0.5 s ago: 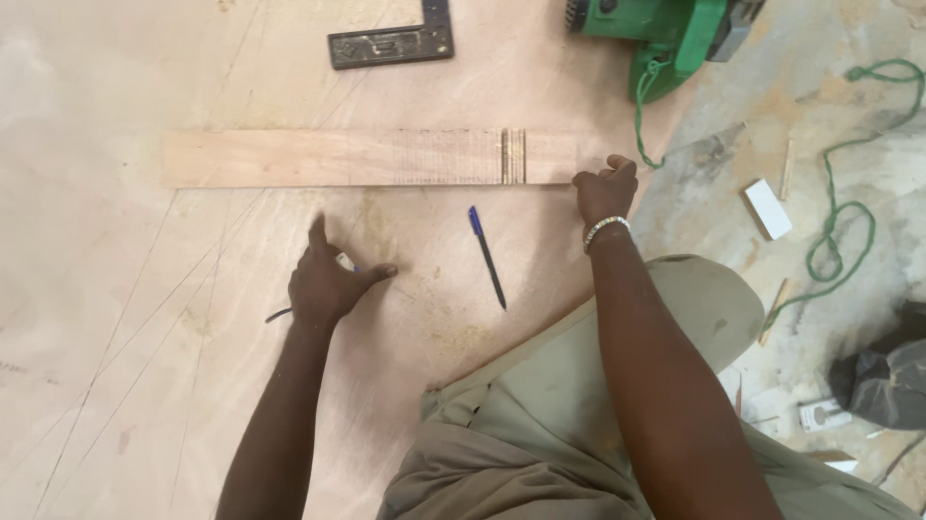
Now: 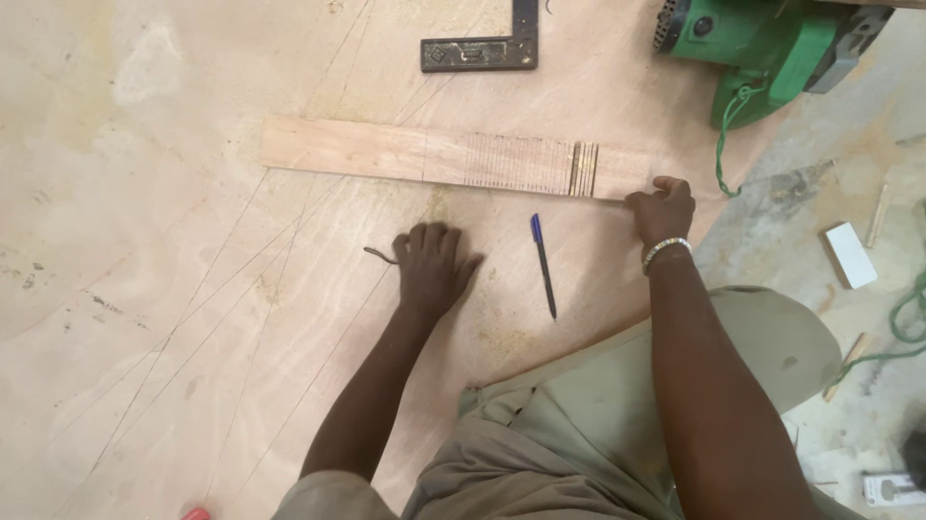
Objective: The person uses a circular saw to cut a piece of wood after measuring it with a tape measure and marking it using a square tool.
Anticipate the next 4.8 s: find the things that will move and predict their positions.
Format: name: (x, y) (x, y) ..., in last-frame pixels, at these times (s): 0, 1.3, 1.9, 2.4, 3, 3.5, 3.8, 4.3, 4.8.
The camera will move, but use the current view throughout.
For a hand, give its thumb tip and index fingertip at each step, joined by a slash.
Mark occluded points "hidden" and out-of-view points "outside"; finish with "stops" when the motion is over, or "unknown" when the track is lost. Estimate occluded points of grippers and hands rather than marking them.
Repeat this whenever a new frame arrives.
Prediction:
grooved wooden plank: (466, 160) (477, 145) (476, 145) (491, 149) (501, 151) (491, 156) stops
black pen with blue cap: (544, 266) (544, 266) (544, 266) (544, 266) (544, 266) (544, 266) (536, 280) (545, 234) (529, 208)
left hand: (477, 258)/(456, 234) (516, 181)/(500, 118) (509, 186)/(491, 119) (510, 186)/(490, 122) (514, 182)/(492, 118) (560, 232)/(566, 208) (527, 280)/(536, 261) (534, 244)/(526, 241) (533, 204)/(533, 194)
right hand: (629, 196)/(657, 180) (635, 174)/(664, 152) (648, 179)/(655, 154) (629, 188)/(652, 159) (613, 188)/(642, 157) (610, 192)/(631, 171) (602, 197)/(619, 179) (607, 214)/(597, 182) (541, 238)/(548, 225)

